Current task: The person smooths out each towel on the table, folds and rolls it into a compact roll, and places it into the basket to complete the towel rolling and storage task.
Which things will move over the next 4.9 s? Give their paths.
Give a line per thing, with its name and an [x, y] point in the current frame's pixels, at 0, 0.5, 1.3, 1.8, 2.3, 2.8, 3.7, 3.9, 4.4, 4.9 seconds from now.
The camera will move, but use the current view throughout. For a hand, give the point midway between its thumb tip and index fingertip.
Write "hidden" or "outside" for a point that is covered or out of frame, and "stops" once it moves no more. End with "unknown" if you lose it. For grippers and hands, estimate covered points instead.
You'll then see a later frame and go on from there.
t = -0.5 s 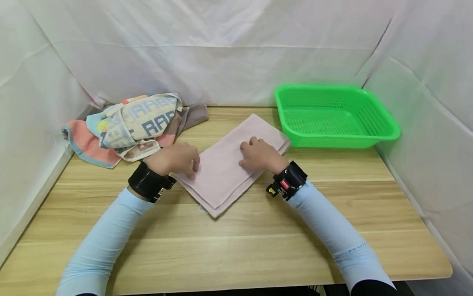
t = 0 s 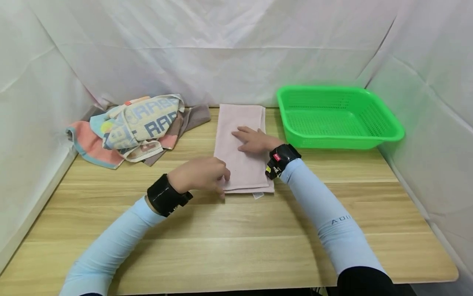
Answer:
pale pink towel: [240, 155] [240, 153] [243, 145] stops
left hand: [224, 192] [228, 186] [231, 174] [229, 185] [228, 182] [228, 178] [227, 172] [226, 175] [229, 168] [228, 162]
right hand: [235, 140] [236, 139] [251, 180] [255, 179] [257, 182] [256, 180] [258, 172] [260, 173] [261, 170] [256, 159]

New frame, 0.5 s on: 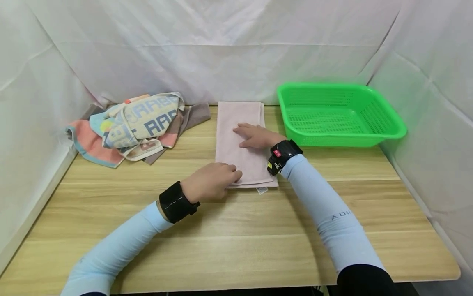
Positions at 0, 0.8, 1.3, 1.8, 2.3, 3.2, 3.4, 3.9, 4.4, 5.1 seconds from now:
pale pink towel: [240, 151] [243, 144] stops
left hand: [228, 185] [231, 172] [229, 184] [228, 180] [228, 177] [227, 171] [226, 173] [229, 167] [229, 161] [225, 163]
right hand: [236, 137] [252, 179] [255, 178] [257, 181] [256, 179] [259, 171] [261, 171] [261, 168] [257, 158] [261, 164]

